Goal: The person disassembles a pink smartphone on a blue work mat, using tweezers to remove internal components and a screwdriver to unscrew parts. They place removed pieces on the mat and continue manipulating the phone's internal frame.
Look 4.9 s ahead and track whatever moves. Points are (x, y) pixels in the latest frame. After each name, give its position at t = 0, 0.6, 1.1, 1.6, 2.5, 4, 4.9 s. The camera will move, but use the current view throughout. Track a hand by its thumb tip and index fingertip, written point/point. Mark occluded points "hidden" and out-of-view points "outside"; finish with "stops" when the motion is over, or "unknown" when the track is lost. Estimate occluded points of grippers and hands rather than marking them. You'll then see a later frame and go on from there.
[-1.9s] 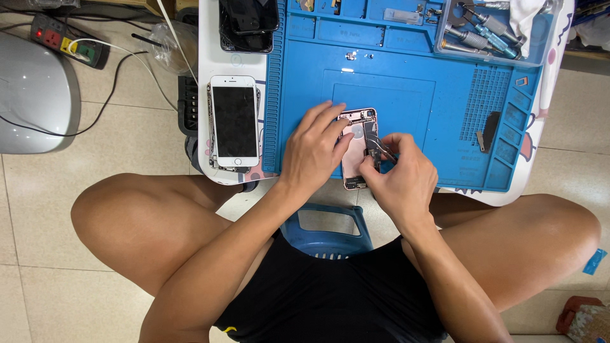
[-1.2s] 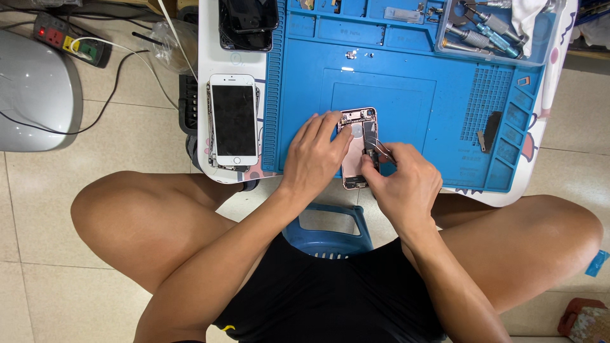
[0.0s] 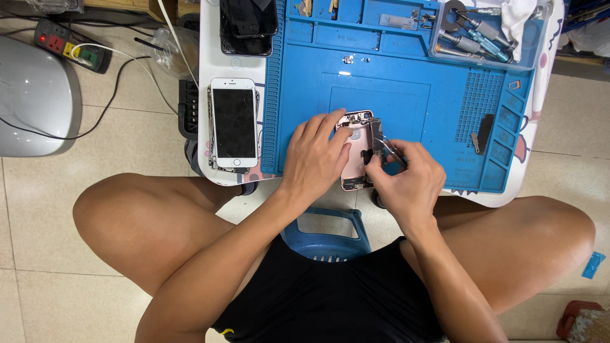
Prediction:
pink phone housing: (356, 150) (357, 150) (356, 151) (358, 157) (365, 191) (375, 193) (366, 206)
black logic board: (377, 139) (467, 117) (464, 119) stops
curved metal tweezers: (395, 155) (487, 137) (472, 129) (390, 153) (410, 150) (400, 149) (404, 157)
left hand: (347, 143)/(347, 133) (347, 140)/(360, 116) (353, 139)/(348, 109) (357, 147)/(362, 122) (372, 163)/(378, 147) (371, 138)/(379, 139) (384, 151)/(399, 131)
right hand: (378, 158)/(386, 147) (466, 136)/(470, 132) (452, 125)/(462, 123) (374, 150)/(370, 149) (389, 154)/(383, 162) (376, 156)/(370, 160) (384, 164)/(371, 161)

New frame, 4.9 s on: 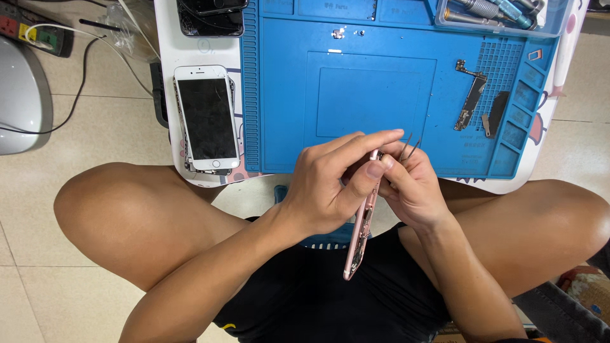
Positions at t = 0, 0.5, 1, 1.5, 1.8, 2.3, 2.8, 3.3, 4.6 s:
pink phone housing: (362, 215) (360, 221) (360, 203) (373, 186) (371, 185) (351, 193) (353, 195) (354, 196) (351, 200)
curved metal tweezers: (406, 152) (414, 157) (429, 158) (433, 168) (437, 167) (423, 160) (423, 161) (421, 161) (411, 152)
left hand: (382, 161)/(400, 132) (382, 176)/(414, 147) (379, 164)/(395, 150) (384, 179)/(399, 165) (381, 176)/(397, 164) (377, 164)/(385, 144) (376, 160)/(379, 145) (376, 162)/(378, 147) (368, 158)/(364, 147)
right hand: (383, 160)/(368, 156) (389, 164)/(380, 167) (396, 161)/(388, 155) (398, 167)/(392, 164) (395, 170)/(391, 165) (377, 157)/(374, 149) (380, 159)/(375, 148) (380, 160)/(375, 150) (373, 156)/(366, 147)

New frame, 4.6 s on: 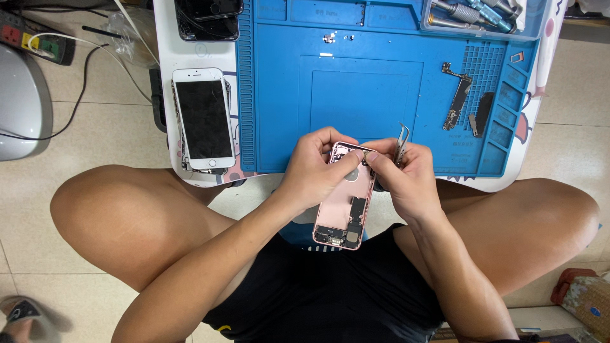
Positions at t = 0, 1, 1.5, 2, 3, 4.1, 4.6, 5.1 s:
pink phone housing: (344, 196) (350, 199) (373, 190) (358, 196) (346, 163) (350, 172) stops
curved metal tweezers: (401, 149) (396, 142) (408, 135) (417, 142) (413, 156) (407, 161) (403, 162) (401, 161)
left hand: (360, 155)/(356, 145) (354, 148)/(353, 147) (369, 155)/(376, 134) (371, 162)/(384, 142) (360, 153)/(369, 133) (363, 157)/(373, 146) stops
right hand: (365, 153)/(359, 145) (360, 152)/(353, 145) (381, 145)/(373, 142) (391, 150)/(388, 148) (374, 148)/(373, 137) (380, 155)/(378, 146) (377, 156)/(375, 148) (377, 156)/(374, 150)

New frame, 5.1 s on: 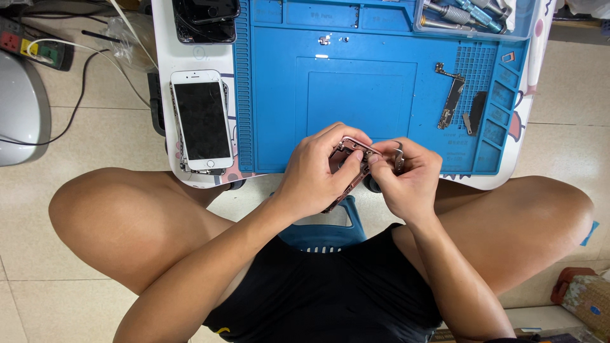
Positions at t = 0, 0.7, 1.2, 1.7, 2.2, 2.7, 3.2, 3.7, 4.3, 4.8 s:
pink phone housing: (345, 174) (337, 174) (337, 175) (341, 175) (343, 175) (341, 176) (338, 177) (338, 177) (337, 171) (332, 159)
curved metal tweezers: (398, 159) (397, 151) (394, 151) (396, 153) (399, 153) (396, 152) (391, 156) (390, 151) (399, 140) (454, 105)
left hand: (360, 156)/(370, 144) (356, 147)/(364, 133) (354, 146)/(363, 131) (362, 153)/(367, 137) (359, 150)/(369, 137) (354, 149)/(369, 135) (351, 151)/(366, 138) (353, 147)/(363, 132) (353, 143)/(356, 123) (343, 132)/(350, 110)
right hand: (375, 155)/(371, 149) (370, 151)/(366, 140) (370, 151)/(365, 139) (368, 151)/(367, 141) (372, 152)/(372, 142) (368, 152)/(367, 143) (365, 153)/(364, 144) (369, 149)/(365, 138) (372, 145)/(372, 135) (456, 104)/(452, 99)

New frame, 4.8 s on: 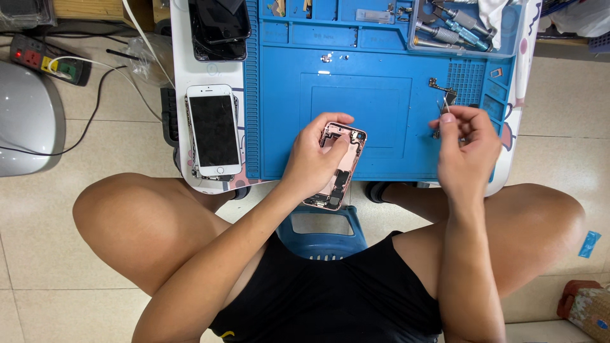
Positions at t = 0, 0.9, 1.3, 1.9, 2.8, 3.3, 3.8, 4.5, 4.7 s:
pink phone housing: (335, 166) (339, 146) (340, 149) (338, 140) stops
curved metal tweezers: (448, 116) (468, 110) (471, 130) stops
blue screwdriver: (468, 35) (468, 35) (468, 35) (491, 23) (400, 110) (393, 113) (390, 115) (387, 117) (457, 76)
left hand: (345, 140)/(351, 120) (356, 124)/(354, 100) (357, 127)/(354, 99) (360, 148)/(356, 126) (351, 153)/(354, 128) stops
right hand: (448, 115)/(445, 111) (475, 112)/(479, 106) (500, 48)/(497, 47) (500, 25)/(508, 23) (383, 113)/(385, 113) (375, 115)/(381, 115) (374, 118)/(380, 116) (371, 117)/(376, 116) (428, 74)/(428, 74)

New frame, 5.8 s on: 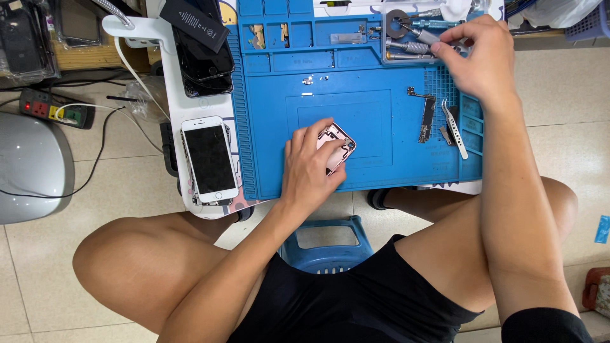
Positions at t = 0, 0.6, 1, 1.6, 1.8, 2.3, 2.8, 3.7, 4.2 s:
silver-grey screwdriver: (429, 38) (391, 114) (391, 123) (376, 133) (377, 132) (364, 141) (356, 139) (363, 137) (362, 137)
right hand: (433, 45)/(441, 40) (388, 110)/(392, 107) (369, 129)/(373, 121) (360, 139)/(363, 129) (360, 138)/(362, 129) (352, 141)/(354, 136) (351, 137)/(357, 133) (358, 127)/(364, 129) (354, 130)/(365, 131)

